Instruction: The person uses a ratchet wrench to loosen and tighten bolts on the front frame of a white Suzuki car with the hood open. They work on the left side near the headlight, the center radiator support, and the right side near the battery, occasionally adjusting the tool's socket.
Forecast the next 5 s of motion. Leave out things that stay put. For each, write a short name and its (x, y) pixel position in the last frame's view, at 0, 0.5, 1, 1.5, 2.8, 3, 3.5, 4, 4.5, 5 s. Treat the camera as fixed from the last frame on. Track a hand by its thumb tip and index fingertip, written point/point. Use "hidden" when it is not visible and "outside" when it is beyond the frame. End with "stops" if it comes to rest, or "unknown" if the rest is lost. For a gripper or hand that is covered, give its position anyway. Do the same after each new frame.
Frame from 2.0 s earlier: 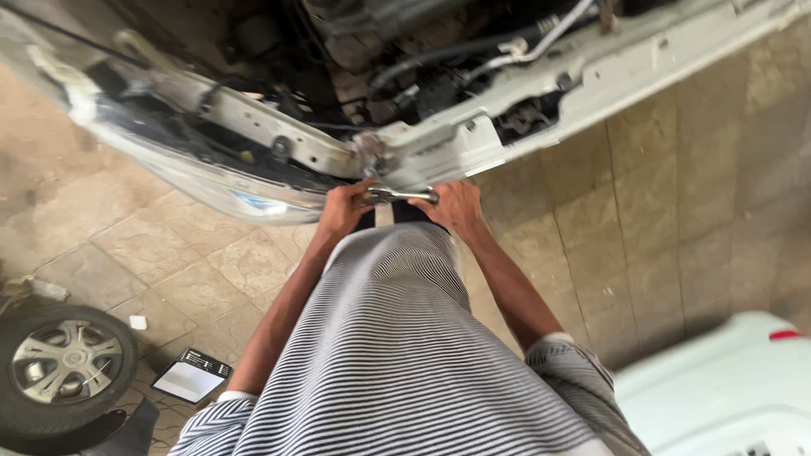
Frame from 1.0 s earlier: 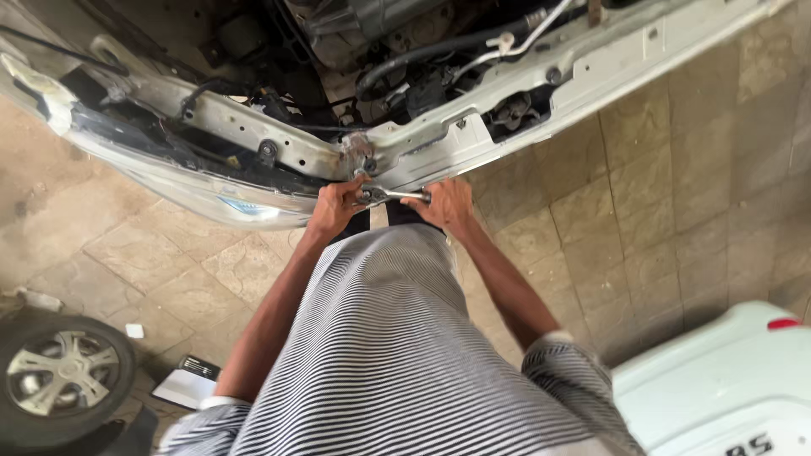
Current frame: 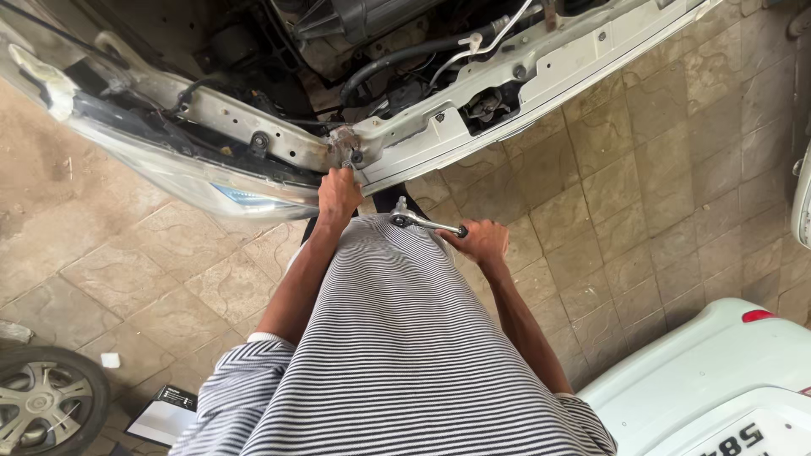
chrome ratchet wrench with black grip: (441, 227) (450, 230) (455, 233) (454, 237) (457, 253) (462, 248) (471, 185) (482, 151) (472, 147) (471, 151)
left hand: (361, 183)/(350, 182) (346, 161)/(338, 168) (346, 155)/(337, 159) (355, 152)/(339, 143) (354, 184)/(336, 144) (340, 180)/(328, 176) (414, 184)/(405, 162) (455, 165)/(425, 129) (450, 152)/(425, 130) (442, 164)/(431, 147)
right hand: (437, 235)/(467, 238) (445, 237)/(473, 246) (448, 239)/(475, 256) (446, 242)/(471, 260) (459, 268)/(465, 269) (465, 262)/(468, 262) (472, 190)/(501, 186) (482, 163)/(504, 148) (471, 159)/(495, 152) (472, 163)/(495, 156)

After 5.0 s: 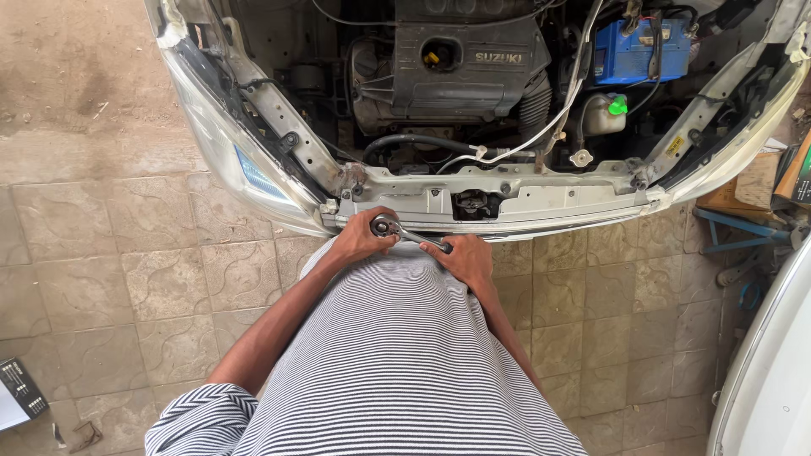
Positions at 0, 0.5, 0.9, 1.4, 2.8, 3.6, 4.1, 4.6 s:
chrome ratchet wrench with black grip: (424, 239) (426, 240) (424, 236) (422, 231) (440, 243) (394, 222) (386, 216) (372, 181)
left hand: (394, 239)/(393, 222) (398, 240)/(392, 220) (400, 236)/(391, 216) (392, 233)/(386, 213) (420, 228)/(409, 223) (369, 217)/(365, 193) (361, 207)/(355, 188) (344, 173)/(339, 159)
right hand: (421, 250)/(445, 253) (423, 248)/(444, 255) (421, 245)/(442, 251) (418, 241)/(438, 246) (437, 250)/(457, 259) (391, 229)/(412, 242) (383, 223)/(407, 246) (371, 190)/(397, 215)

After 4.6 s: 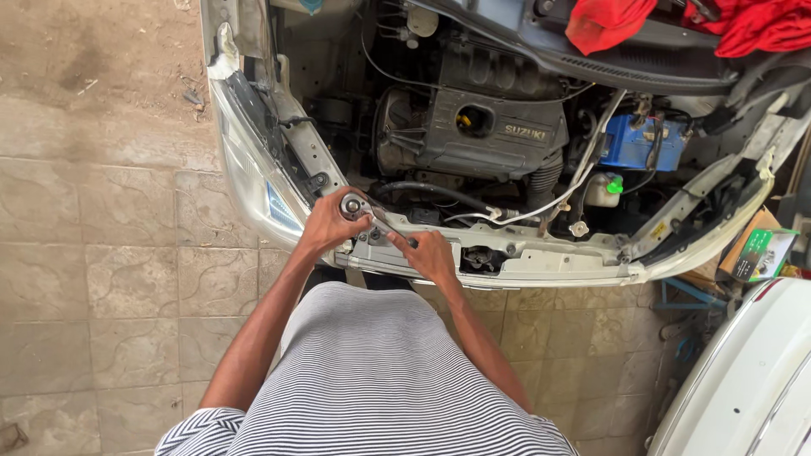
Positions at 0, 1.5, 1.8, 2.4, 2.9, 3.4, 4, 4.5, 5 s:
chrome ratchet wrench with black grip: (392, 228) (340, 33) (338, 34) (322, 37) (335, 38) (318, 43) (336, 38) (336, 37) (342, 45)
left hand: (367, 220)/(362, 202) (312, 132)/(305, 123) (312, 130)/(304, 123) (314, 132)/(306, 125) (312, 129)/(303, 125) stops
right hand: (390, 237)/(408, 261) (340, 16)/(339, 59) (337, 18)/(336, 61) (321, 19)/(315, 60) (330, 26)/(337, 67) (323, 38)/(310, 59) (336, 34)/(330, 54) (336, 40)/(333, 65) (349, 57)/(335, 70)

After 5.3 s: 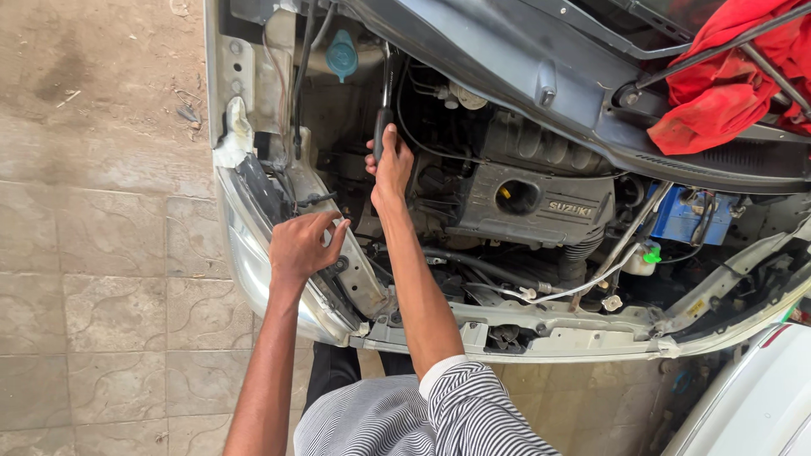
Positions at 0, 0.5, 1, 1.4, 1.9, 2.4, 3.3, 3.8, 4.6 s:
chrome ratchet wrench with black grip: (384, 108) (389, 110) (380, 107) (370, 107) (375, 100) (364, 104) (358, 109) (391, 200) (323, 124)
left hand: (346, 220)/(337, 219) (345, 219)/(338, 220) (344, 219)/(337, 222) (342, 219)/(333, 226) (343, 216)/(331, 226) (344, 218)/(332, 231) (340, 220)/(327, 234) stops
right hand: (392, 126)/(377, 131) (398, 132)/(381, 131) (382, 129)/(376, 131) (373, 116)/(364, 126) (366, 104)/(374, 103) (359, 104)/(357, 113) (352, 108)/(350, 117) (383, 212)/(378, 222) (332, 133)/(343, 162)

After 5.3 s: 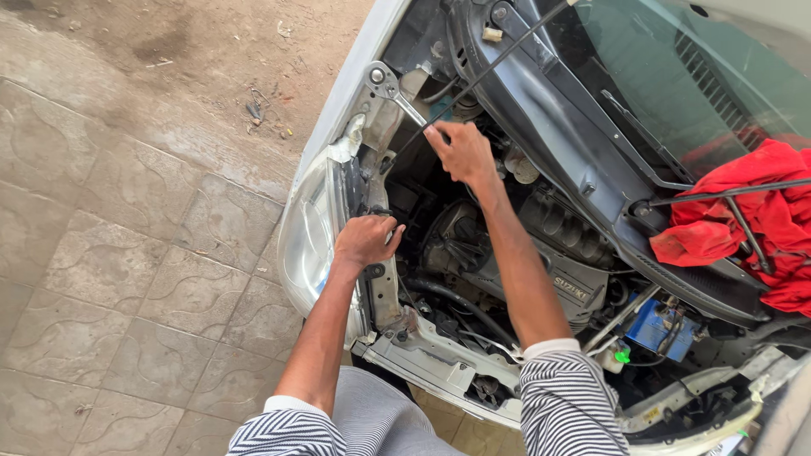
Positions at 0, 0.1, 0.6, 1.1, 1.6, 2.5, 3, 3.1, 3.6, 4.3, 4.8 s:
chrome ratchet wrench with black grip: (422, 123) (423, 119) (428, 104) (430, 111) (428, 113) (425, 112) (425, 112) (426, 111) (425, 110) (465, 357) (447, 410)
left hand: (401, 226)/(385, 233) (402, 226)/(385, 233) (401, 225)/(385, 233) (401, 224)/(385, 232) (401, 225)/(384, 231) (401, 226)/(384, 231) (401, 224)/(384, 230) (401, 224)/(384, 229) (402, 224)/(386, 227) (405, 212)/(395, 206) (457, 395)/(479, 373)
right hand: (428, 130)/(429, 135) (429, 126)/(433, 127) (432, 111)/(451, 115) (431, 118)/(444, 121) (427, 120)/(439, 120) (427, 119)/(448, 125) (425, 116)/(447, 123) (425, 116)/(451, 132) (425, 116)/(448, 122) (465, 361)/(453, 390) (441, 416)/(423, 432)

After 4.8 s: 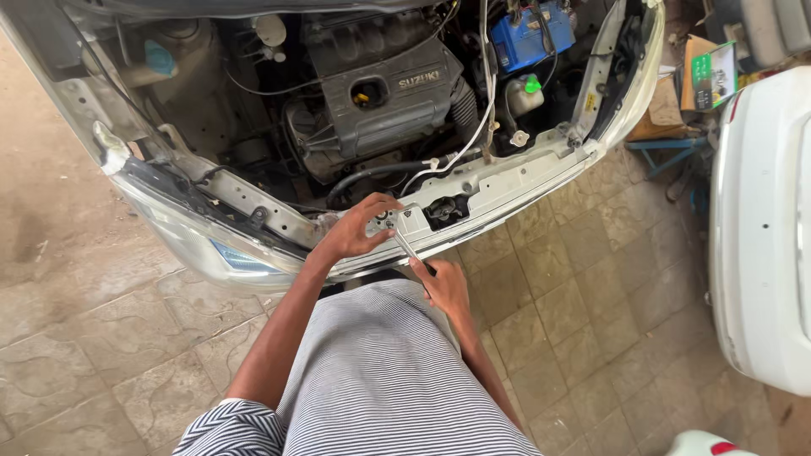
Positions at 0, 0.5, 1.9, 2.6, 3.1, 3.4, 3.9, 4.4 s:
chrome ratchet wrench with black grip: (411, 252) (485, 280) (547, 236) (593, 197) (598, 192) (596, 191) (592, 169) (617, 152)
left hand: (397, 236)/(401, 206) (468, 261)/(465, 239) (505, 216)/(495, 214) (558, 196)/(546, 190) (557, 189)/(543, 185) (556, 187)/(541, 186) (552, 174)/(538, 177) (509, 126)/(495, 115)
right hand: (412, 261)/(420, 283) (487, 287)/(494, 303) (562, 243)/(567, 248) (615, 196)/(610, 198) (618, 193)/(620, 195) (617, 197)/(619, 197) (620, 170)/(615, 168) (628, 159)/(632, 161)

